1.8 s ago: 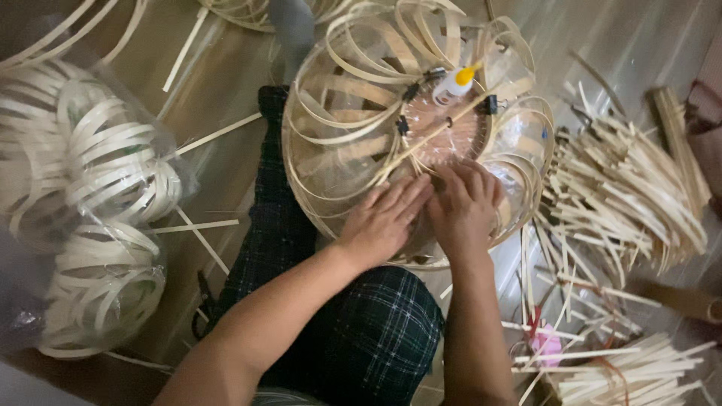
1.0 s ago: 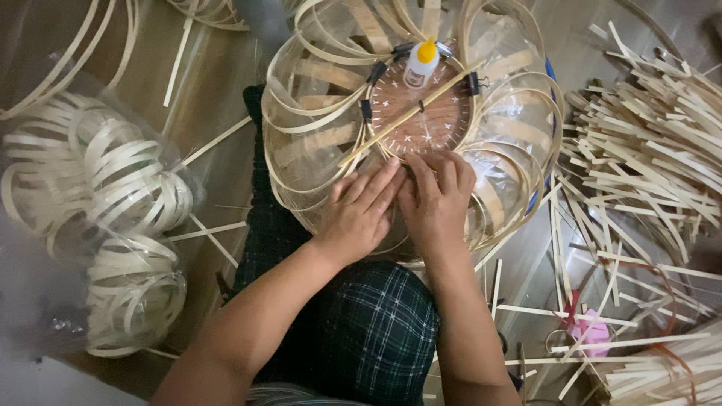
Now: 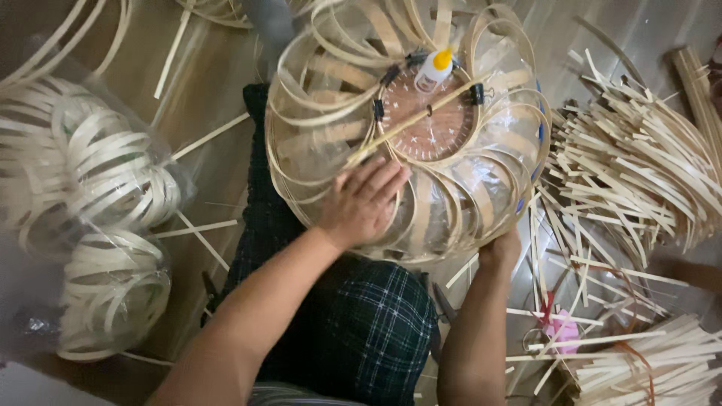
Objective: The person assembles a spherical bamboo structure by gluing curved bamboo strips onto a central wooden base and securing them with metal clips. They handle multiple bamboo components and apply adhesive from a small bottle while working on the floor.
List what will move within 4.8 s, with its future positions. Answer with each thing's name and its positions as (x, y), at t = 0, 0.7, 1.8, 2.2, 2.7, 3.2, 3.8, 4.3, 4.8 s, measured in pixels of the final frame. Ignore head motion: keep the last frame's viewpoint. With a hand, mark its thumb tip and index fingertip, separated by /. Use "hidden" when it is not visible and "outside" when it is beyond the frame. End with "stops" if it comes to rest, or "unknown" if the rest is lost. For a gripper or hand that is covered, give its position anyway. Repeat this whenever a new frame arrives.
loose bunch of curved bamboo strips: (637, 164) (637, 164) (637, 164) (637, 164) (637, 164) (637, 164) (637, 164) (637, 164) (660, 157)
short flat bamboo strip: hidden hidden (475, 333) (436, 355) (464, 307) (490, 264) (490, 264) hidden hidden
short flat bamboo strip: (518, 242) (518, 242) (518, 242) (518, 242) (518, 242) (518, 242) (491, 244) (533, 240) (533, 240)
left hand: (391, 201)/(404, 170) (364, 183)/(383, 157) (357, 186)/(361, 153) (349, 177)/(359, 150) (347, 180)/(356, 151) (348, 180)/(352, 152) (350, 179)/(355, 152) (354, 168)/(358, 147) (364, 164)/(369, 154)
right hand: (508, 214)/(499, 204) (464, 256)/(457, 245) (462, 294)/(466, 294) (413, 319)/(417, 311) (449, 284)/(452, 270) (459, 277)/(469, 267) (442, 263)/(457, 255) (554, 261)/(571, 244) (621, 211)/(644, 168)

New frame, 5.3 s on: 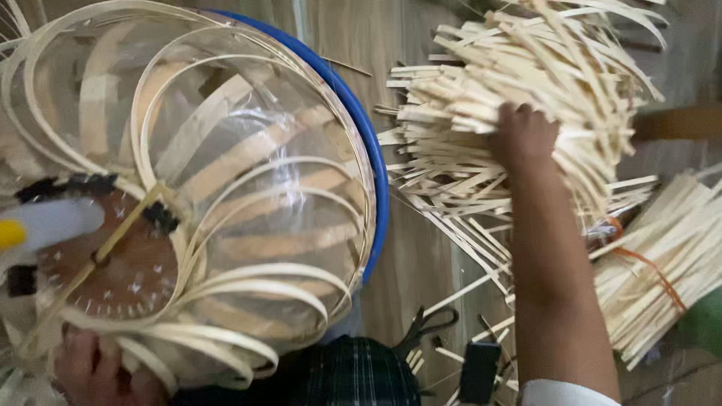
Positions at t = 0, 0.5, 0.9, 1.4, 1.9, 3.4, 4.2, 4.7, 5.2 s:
loose bunch of curved bamboo strips: (519, 107) (502, 179) (501, 173) stops
long curved bamboo strip: hidden hidden (499, 205) (530, 198) (513, 233) (251, 329) (252, 325) (236, 321) (231, 327)
left hand: (153, 355)/(137, 355) (176, 335)/(148, 306) (190, 307)/(163, 278) (192, 313)/(160, 284) (196, 309)/(164, 283) (218, 303)/(182, 279) (226, 308)/(180, 280) (222, 307)/(176, 279) (221, 304)/(170, 280)
right hand: (495, 137)/(507, 116) (464, 219)/(461, 194) (504, 219)/(508, 220) (521, 208)/(518, 195) (505, 209)/(517, 207) (239, 300)/(220, 288) (235, 293)/(230, 285) (220, 290)/(209, 286) (206, 286)/(198, 282)

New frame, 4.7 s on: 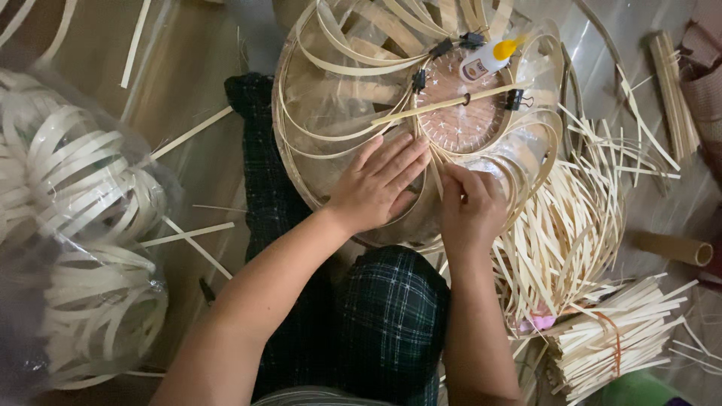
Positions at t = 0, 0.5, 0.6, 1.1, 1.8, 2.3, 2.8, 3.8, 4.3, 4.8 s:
long curved bamboo strip: (441, 203) (432, 205) (431, 205) (436, 206) (447, 207) (435, 205) (430, 207) (449, 255) (454, 254) (449, 246)
left hand: (413, 192)/(428, 151) (412, 190)/(424, 148) (412, 190)/(423, 148) (414, 190)/(426, 149) (410, 193)/(425, 154) (413, 191)/(425, 158) (414, 191)/(424, 161) stops
right hand: (450, 176)/(450, 168) (443, 168)/(443, 162) (443, 167)/(442, 162) (442, 195)/(449, 187) (452, 198)/(457, 186) (436, 173)/(442, 169) (433, 166)/(434, 160) (522, 238)/(518, 236) (454, 235)/(465, 225) (519, 266)/(528, 255)

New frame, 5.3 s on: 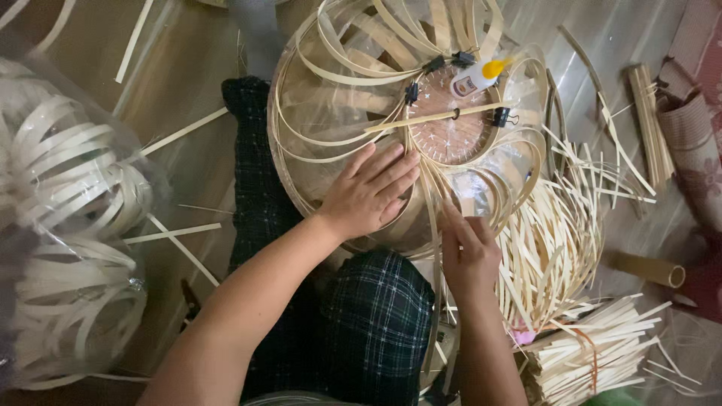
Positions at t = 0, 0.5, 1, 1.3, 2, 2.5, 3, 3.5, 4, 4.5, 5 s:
white glue bottle with yellow cap: (476, 78) (476, 78) (476, 78) (476, 78) (465, 65) (493, 159) (449, 181) (439, 167) (448, 173) (448, 176) (456, 180)
long curved bamboo strip: (435, 254) (429, 247) (427, 247) (432, 245) (430, 235) (437, 247) (439, 254) (438, 253) (437, 243) stops
long curved bamboo strip: (453, 265) (441, 257) (435, 246) (439, 244) (449, 247) (455, 249) hidden hidden hidden hidden hidden
left hand: (400, 198)/(418, 166) (400, 196)/(416, 165) (401, 193)/(420, 159) (401, 189)/(419, 155) (393, 184)/(418, 154) (401, 183)/(425, 155) (412, 187)/(427, 148) (413, 182)/(422, 150) (414, 186)/(425, 144) (413, 184)/(427, 146) (420, 190)/(425, 146)
right hand: (449, 221)/(447, 201) (443, 206)/(437, 186) (437, 200)/(438, 182) (439, 195)/(442, 183) (444, 82)/(482, 65) (484, 171)/(494, 156) (439, 187)/(464, 165) (426, 169)/(451, 151) (440, 176)/(460, 158) (440, 178)/(459, 163) (448, 181)/(465, 168)

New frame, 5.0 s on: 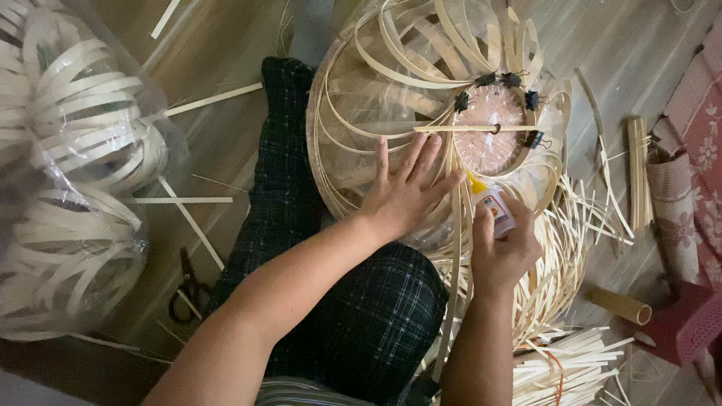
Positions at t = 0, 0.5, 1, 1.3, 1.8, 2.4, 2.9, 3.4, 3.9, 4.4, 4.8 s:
white glue bottle with yellow cap: (491, 206) (490, 204) (529, 126) (502, 111) (496, 110) stops
black binder clip: (535, 139) (535, 139) (532, 138) (531, 138) (529, 138) (482, 158) (447, 154) (453, 151) stops
long curved bamboo strip: (456, 265) (456, 263) (458, 262) (464, 260) (464, 260) (454, 263) (446, 255) (447, 251) (447, 253) (456, 252) (475, 269)
long curved bamboo strip: hidden hidden (473, 263) (476, 262) (481, 260) (471, 264) (460, 254) (460, 250) (459, 252) (467, 253) (487, 278)
left hand: (447, 210)/(462, 169) (447, 208)/(464, 169) (434, 198)/(464, 171) (432, 200)/(465, 175) (435, 200)/(464, 173) (430, 201)/(459, 171) (424, 192)/(456, 168) (423, 190)/(457, 169) (427, 195)/(458, 173) (428, 199)/(452, 176) (426, 207)/(457, 190)
right hand: (484, 206)/(501, 197) (486, 206)/(501, 196) (507, 143)/(519, 137) (484, 122)/(519, 108) (522, 146)/(539, 154) (499, 155)/(505, 160) (457, 150)/(465, 149) (460, 164)/(476, 148) (468, 158)/(481, 141) (498, 265)/(498, 259) (445, 272)/(432, 262)

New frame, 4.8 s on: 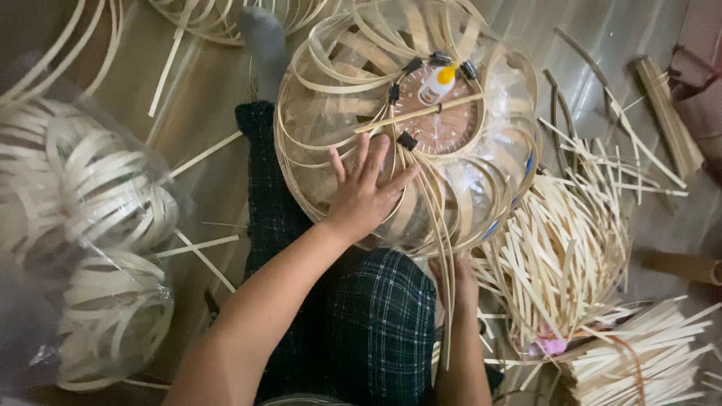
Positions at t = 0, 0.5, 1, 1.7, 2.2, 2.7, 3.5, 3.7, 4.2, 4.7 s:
awl with wooden handle: hidden hidden hidden (395, 343) (470, 331) (425, 286) (365, 273) (402, 287) (310, 265) (278, 254)
long curved bamboo strip: (438, 237) (489, 236) (489, 236) (489, 236) (489, 236) (489, 236) (489, 236) (489, 239) (467, 234) (434, 200)
long curved bamboo strip: (449, 242) (499, 238) stops
left hand: (401, 190)/(418, 165) (387, 197)/(398, 166) (314, 239)/(304, 220) (324, 251)/(327, 229) (312, 244)/(310, 225) (309, 241)/(312, 225) (383, 288)/(391, 269) (413, 294)/(422, 279) (343, 271)/(335, 243) (306, 255)/(291, 232)
right hand: (462, 252)/(448, 245) (472, 274)/(459, 267) (427, 313)/(434, 309) (383, 352)/(395, 338) (460, 333)/(471, 322) (407, 291)/(420, 275) (435, 262)/(451, 239) (494, 294)/(511, 271) (439, 300)/(447, 288) (381, 249)/(365, 235)

